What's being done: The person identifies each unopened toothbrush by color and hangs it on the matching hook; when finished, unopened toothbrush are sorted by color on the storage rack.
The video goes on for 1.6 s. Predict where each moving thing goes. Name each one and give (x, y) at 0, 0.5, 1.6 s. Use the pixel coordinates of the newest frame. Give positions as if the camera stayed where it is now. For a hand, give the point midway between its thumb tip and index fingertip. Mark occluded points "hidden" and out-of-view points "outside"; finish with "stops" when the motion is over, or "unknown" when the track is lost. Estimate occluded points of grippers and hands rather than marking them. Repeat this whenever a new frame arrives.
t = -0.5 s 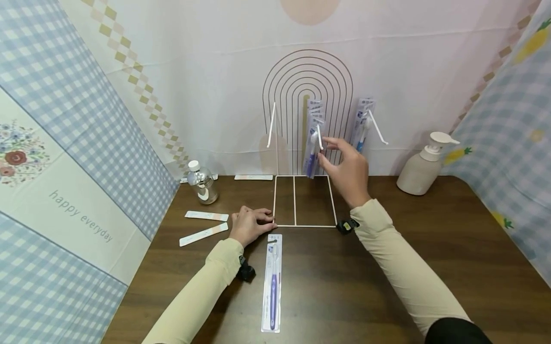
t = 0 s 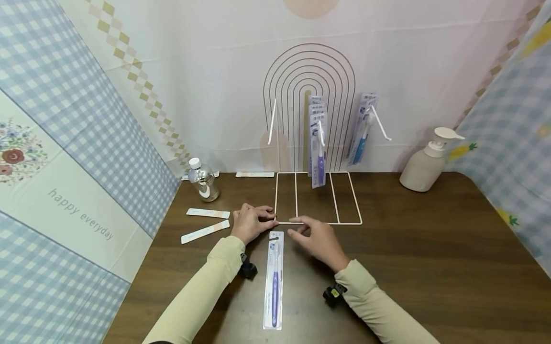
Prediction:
packaged purple toothbrush: (274, 280) (274, 280) (323, 193)
right hand: (292, 225) (279, 246) (328, 177)

